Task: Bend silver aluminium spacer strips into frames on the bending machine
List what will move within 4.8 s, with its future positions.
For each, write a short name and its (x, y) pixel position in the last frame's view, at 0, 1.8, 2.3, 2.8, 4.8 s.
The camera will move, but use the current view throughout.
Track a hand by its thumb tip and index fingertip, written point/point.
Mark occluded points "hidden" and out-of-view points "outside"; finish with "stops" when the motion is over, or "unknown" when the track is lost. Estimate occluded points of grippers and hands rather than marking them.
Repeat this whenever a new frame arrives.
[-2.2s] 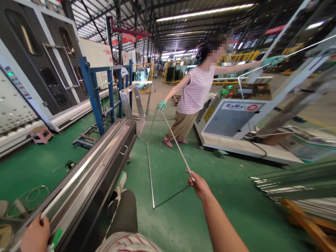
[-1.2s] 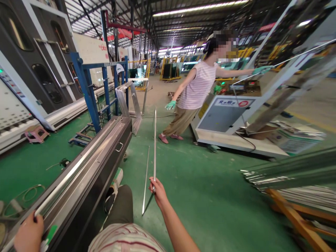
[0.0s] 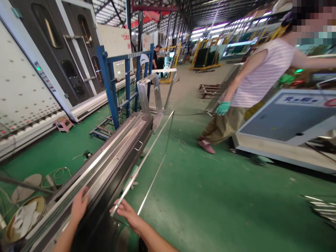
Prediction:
silver aluminium spacer frame: (144, 161) (103, 143) (114, 135) (99, 156) (52, 207)
right hand: (118, 211)/(115, 204) (58, 216)/(65, 207) (83, 179)/(86, 176) (109, 152)/(112, 148) (45, 209)/(61, 193)

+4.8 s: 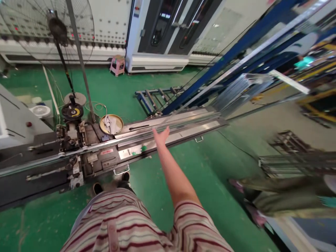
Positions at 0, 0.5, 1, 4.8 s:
silver aluminium spacer frame: (152, 132) (135, 131) (91, 137) (167, 119)
right hand: (150, 130)/(161, 127) (127, 135)/(125, 138) (84, 150)/(82, 154) (159, 123)/(156, 126)

